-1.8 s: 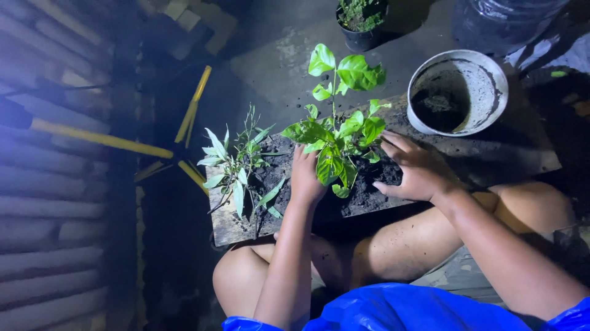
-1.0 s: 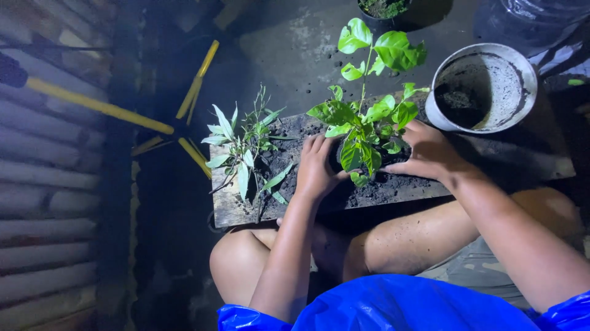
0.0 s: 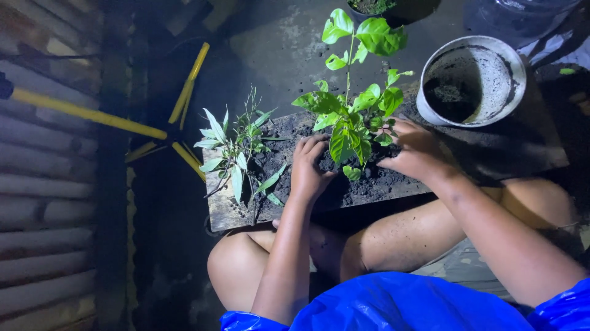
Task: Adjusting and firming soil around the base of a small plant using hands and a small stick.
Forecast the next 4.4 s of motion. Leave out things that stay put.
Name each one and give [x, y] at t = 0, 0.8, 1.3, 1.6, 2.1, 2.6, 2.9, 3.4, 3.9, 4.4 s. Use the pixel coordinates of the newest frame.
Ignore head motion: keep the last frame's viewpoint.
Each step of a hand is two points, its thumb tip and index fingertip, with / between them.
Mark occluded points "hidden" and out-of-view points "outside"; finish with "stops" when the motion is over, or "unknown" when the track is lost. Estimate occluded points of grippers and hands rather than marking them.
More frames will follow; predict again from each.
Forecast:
tall broad-leaved green plant: [355, 101] [353, 104] [353, 104] [353, 104] [355, 108] [333, 147] [336, 135] [372, 99] [343, 95] [347, 93]
left hand: [335, 174]/[331, 146] [324, 162]/[323, 133] [328, 157]/[330, 132] [325, 152]/[320, 130] [360, 172]/[344, 130] [360, 166]/[351, 132] [358, 160]/[354, 130] [352, 152]/[354, 128] [349, 153]/[344, 138] [350, 154]/[347, 138]
right hand: [376, 162]/[385, 132] [390, 157]/[390, 137] [381, 145]/[383, 131] [387, 150]/[388, 139] [375, 172]/[372, 140] [372, 186]/[373, 143] [359, 174]/[369, 145] [369, 167]/[377, 131] [365, 159]/[367, 125] [366, 162]/[369, 129]

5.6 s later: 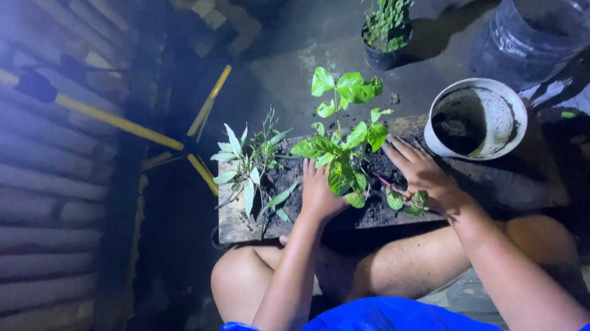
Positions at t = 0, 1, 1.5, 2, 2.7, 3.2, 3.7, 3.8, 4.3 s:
tall broad-leaved green plant: [342, 138] [354, 134] [384, 123] [395, 109] [510, 64] [549, 70] [502, 69] [500, 68] [496, 67]
small red-stemmed sprig: [403, 197] [410, 187] [396, 175] [404, 171] [503, 136] [519, 145] [490, 142] [485, 143] [507, 180]
left hand: [356, 201]/[336, 164] [361, 178]/[359, 169] [360, 177]/[357, 155] [370, 197]/[347, 160] [364, 196]/[353, 160] [425, 176]/[422, 139] [447, 143]/[444, 135] [442, 145]/[440, 138] [367, 165]/[354, 145]
right hand: [398, 188]/[379, 146] [381, 181]/[375, 166] [365, 179]/[378, 159] [365, 163]/[380, 149] [443, 127]/[462, 113] [481, 129]/[488, 119] [474, 136]/[485, 129] [474, 141]/[483, 126] [495, 175]/[514, 130]

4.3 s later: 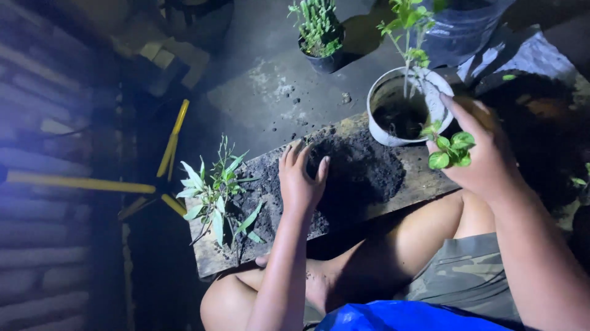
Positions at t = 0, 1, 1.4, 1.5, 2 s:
small red-stemmed sprig: [449, 147] [399, 165] [399, 165] [399, 165] [398, 182]
left hand: [328, 162]/[312, 146] [309, 182]/[300, 159] [312, 181]/[304, 161] [312, 181]/[302, 160] [315, 183]/[307, 165]
right hand: [438, 144]/[439, 100] [325, 198]/[315, 175] [333, 204]/[319, 183] [333, 196]/[319, 182] [406, 168]/[413, 170]

